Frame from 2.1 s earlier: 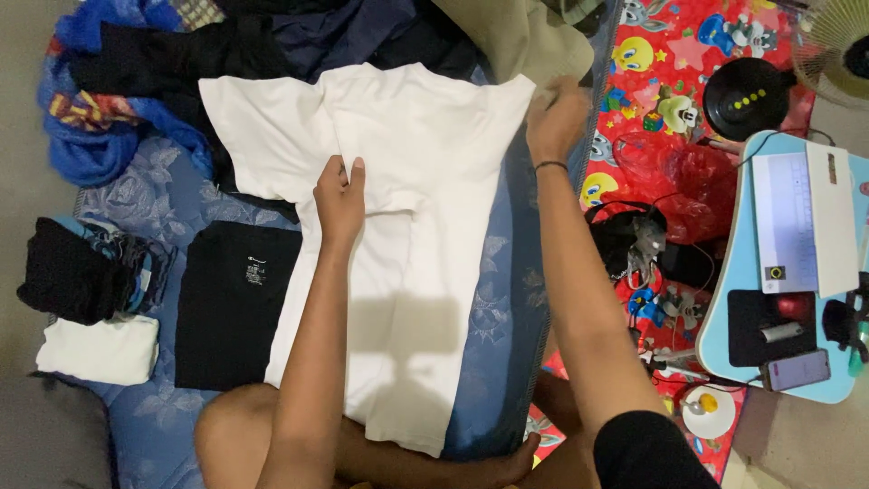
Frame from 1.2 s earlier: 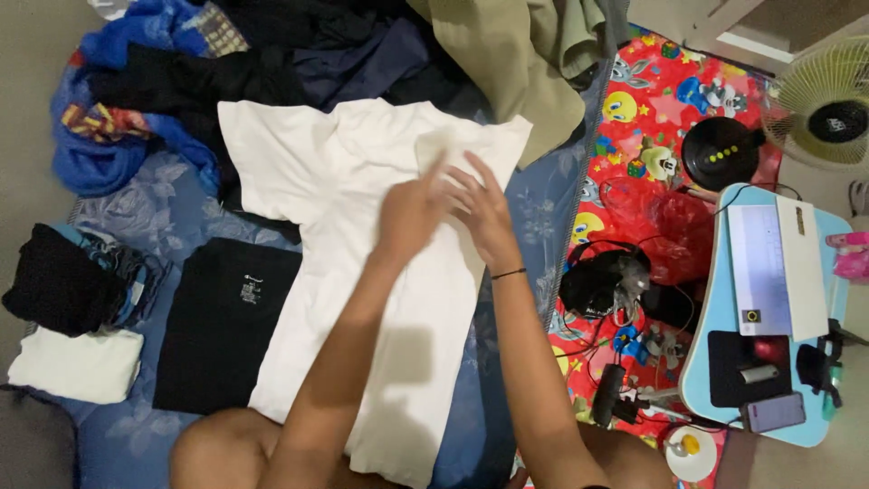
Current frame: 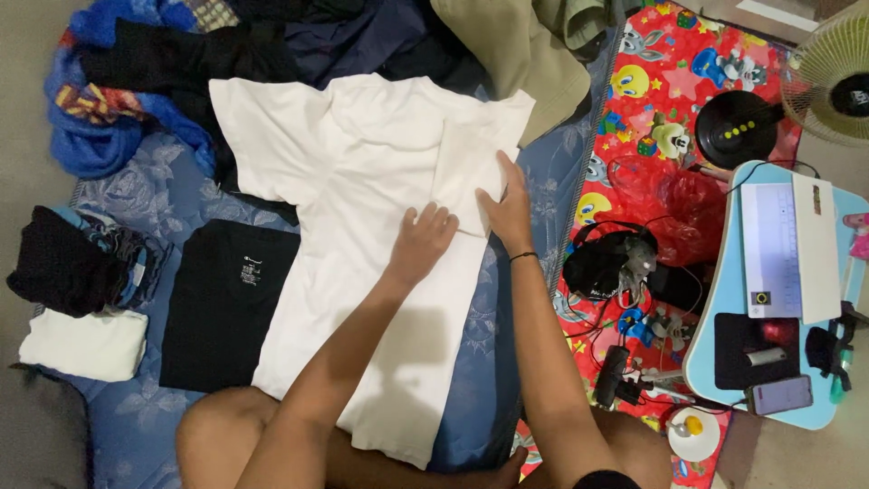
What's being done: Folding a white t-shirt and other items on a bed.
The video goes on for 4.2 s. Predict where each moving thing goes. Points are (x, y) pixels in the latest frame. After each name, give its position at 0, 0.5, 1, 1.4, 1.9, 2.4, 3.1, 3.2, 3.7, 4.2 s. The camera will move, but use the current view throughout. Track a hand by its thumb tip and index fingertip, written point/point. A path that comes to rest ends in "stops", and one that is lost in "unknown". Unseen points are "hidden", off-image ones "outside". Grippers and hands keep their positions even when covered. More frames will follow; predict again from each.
white printed t-shirt: (383, 249) (374, 244) (399, 236) (393, 234) (372, 265) (372, 291) (400, 293) (404, 293) (409, 276) (418, 273)
left hand: (442, 229)/(448, 219) (442, 266)/(432, 228) (281, 192)/(289, 190) (277, 169)/(274, 165) (341, 229)/(326, 193) (267, 369)/(245, 354) (349, 439)/(360, 417) (357, 443)/(365, 421) (354, 226)/(353, 215) (401, 104)/(417, 95)
right hand: (479, 191)/(501, 151) (425, 164)/(436, 113) (391, 206)/(398, 188) (264, 168)/(261, 144) (313, 147)/(311, 115) (376, 163)/(377, 116) (470, 209)/(495, 171) (476, 216)/(503, 177) (485, 226)/(512, 186) (493, 238)/(516, 203)

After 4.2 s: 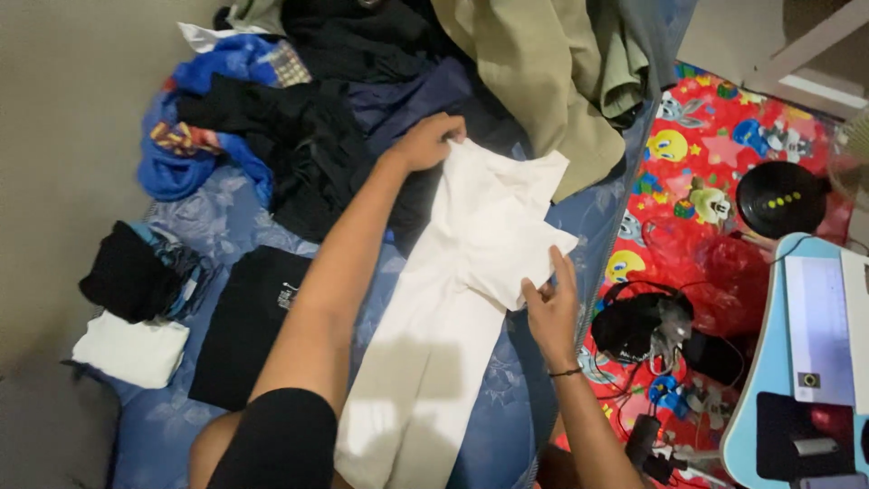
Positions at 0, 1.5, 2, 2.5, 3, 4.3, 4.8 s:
white printed t-shirt: (448, 312) (456, 286) (457, 288) (440, 299) (445, 297) (437, 308) (441, 293)
left hand: (441, 147)/(457, 139) (509, 156)/(502, 152) (494, 195)/(493, 186) (505, 302)/(497, 295) (461, 264)/(438, 243) (491, 302)/(490, 292) (418, 247)/(423, 239)
right hand: (527, 282)/(551, 249) (522, 277)/(551, 248) (527, 276)/(553, 257) (549, 246)/(561, 242) (549, 243)/(556, 243) (559, 244)/(559, 234) (435, 161)/(431, 154)

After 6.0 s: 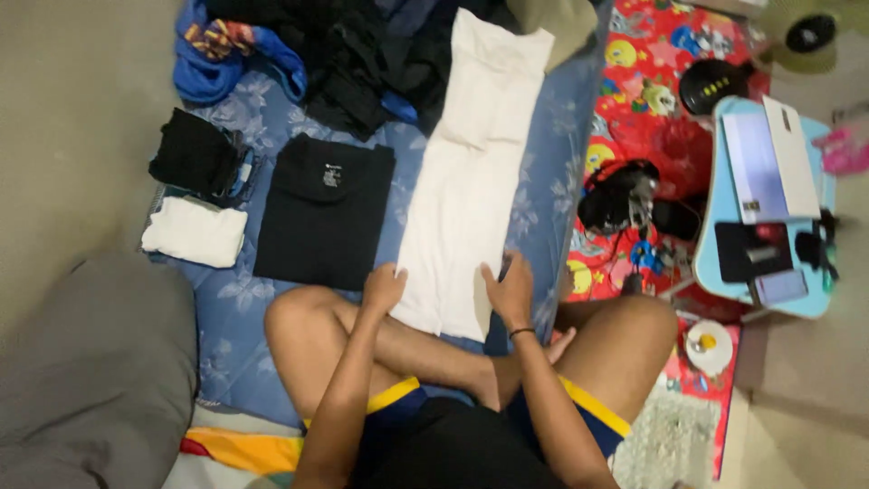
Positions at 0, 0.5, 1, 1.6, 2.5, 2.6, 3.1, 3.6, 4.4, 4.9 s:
white printed t-shirt: (470, 177) (483, 202) (489, 264) (483, 357) (485, 235) (484, 236) (489, 225) (489, 228) (488, 219) (484, 227)
left hand: (405, 269)/(395, 270) (418, 305)/(408, 289) (432, 378)/(441, 372) (402, 473)/(421, 462) (441, 183)/(450, 182) (439, 183)/(445, 180) (444, 178)/(448, 178) (440, 192)/(430, 184) (441, 268)/(436, 270) (435, 277)/(423, 270)
right hand: (481, 263)/(501, 251) (500, 320)/(527, 296) (545, 379)/(536, 364) (543, 486)/(536, 468) (543, 196)/(550, 177) (540, 202)/(546, 184) (542, 182)/(542, 166) (533, 200)/(541, 181) (527, 269)/(539, 265) (529, 281)/(542, 283)

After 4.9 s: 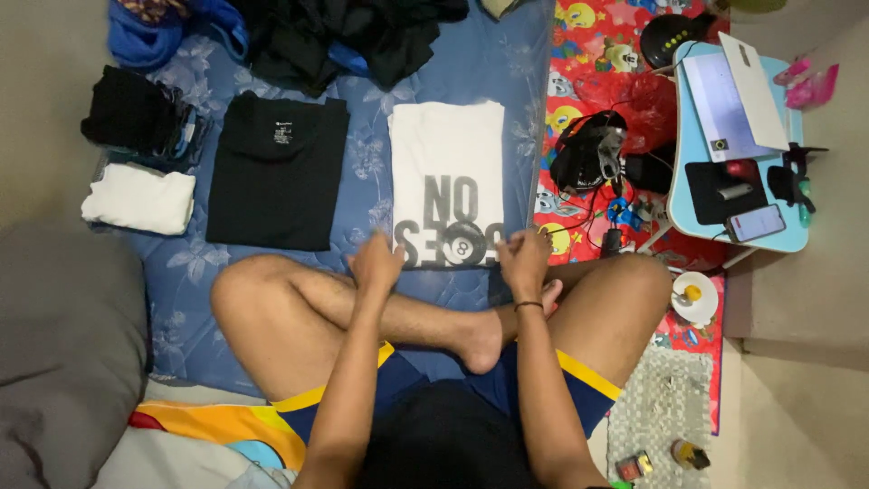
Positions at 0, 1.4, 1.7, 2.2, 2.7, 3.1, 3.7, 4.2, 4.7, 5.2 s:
white printed t-shirt: (447, 185) (448, 185) (447, 185) (454, 184) (449, 177) (449, 182) (444, 176) (449, 181) (474, 212) (453, 180)
left hand: (402, 239)/(389, 234) (438, 140)/(422, 110) (426, 132)/(398, 107) (423, 191)/(397, 166) (422, 227)/(390, 203) (406, 240)/(391, 248) (408, 240)/(398, 220) (407, 258)/(412, 241) (406, 212)/(411, 198) (403, 90)/(388, 89)
right hand: (497, 236)/(511, 237) (451, 136)/(479, 105) (460, 131)/(493, 103) (488, 194)/(522, 176) (474, 228)/(497, 200) (435, 278)/(440, 227) (481, 253)/(471, 225) (505, 251)/(499, 232) (551, 212)/(548, 199) (528, 124)/(541, 109)

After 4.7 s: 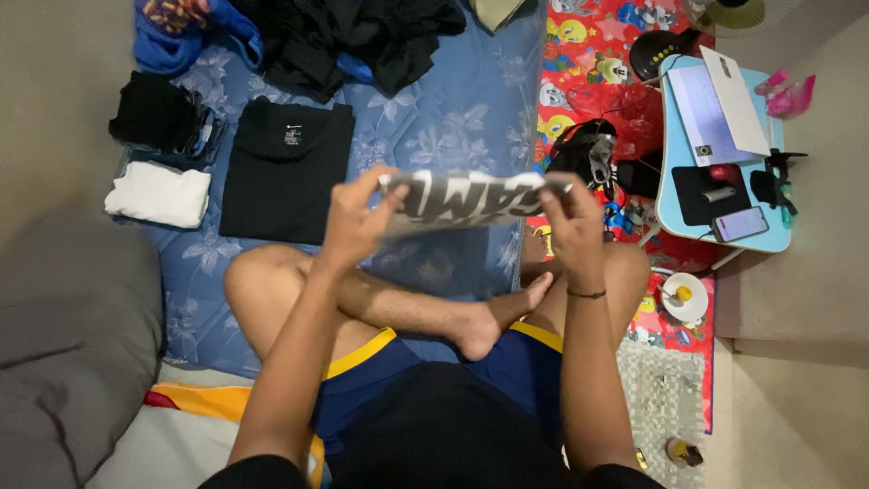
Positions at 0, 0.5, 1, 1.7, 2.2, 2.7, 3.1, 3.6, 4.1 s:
white printed t-shirt: (468, 200) (450, 179) (444, 171) (430, 166) (455, 157) (453, 174) (452, 203) stops
left hand: (406, 193)/(410, 181) (404, 93)/(391, 94) (403, 200)/(382, 199) (375, 190)/(365, 181) (467, 59)/(456, 28) (397, 215)/(391, 220) (404, 248)/(382, 257) (414, 134)/(405, 134) (410, 121)/(409, 124)
right hand: (539, 198)/(535, 186) (518, 127)/(530, 115) (470, 124)/(490, 105) (459, 109)/(460, 102) (472, 232)/(474, 231) (479, 228)/(482, 240) (495, 238)/(508, 233) (508, 160)/(511, 164) (504, 151)/(502, 146)

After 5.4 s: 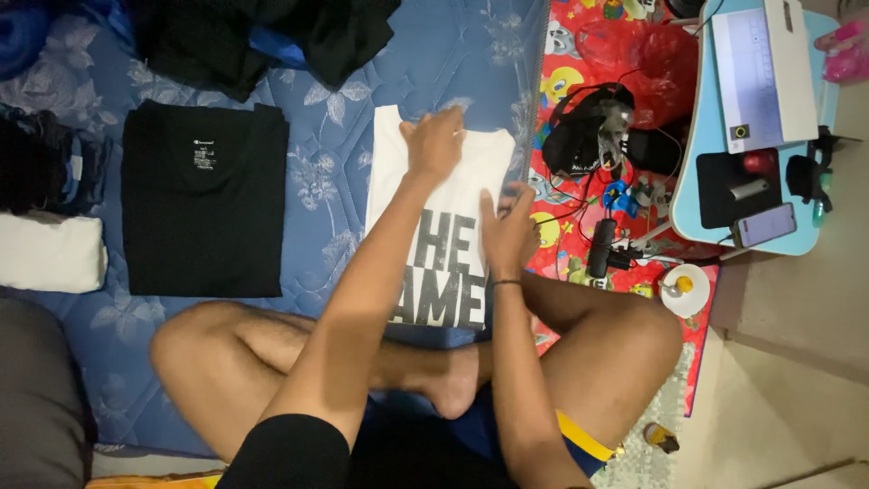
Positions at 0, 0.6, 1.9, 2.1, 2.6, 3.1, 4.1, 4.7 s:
left hand: (461, 131)/(459, 127) (472, 304)/(469, 262) (380, 195)/(378, 203) (379, 198)/(379, 205) (390, 191)/(385, 190) (383, 181)/(381, 182) (381, 214)/(388, 221) (377, 234)/(383, 238)
right hand: (485, 192)/(512, 187) (513, 194)/(523, 187) (512, 213)/(508, 222) (516, 211)/(514, 219) (512, 210)/(508, 212) (511, 207)/(505, 211) (503, 240)/(503, 237) (506, 262)/(499, 259)

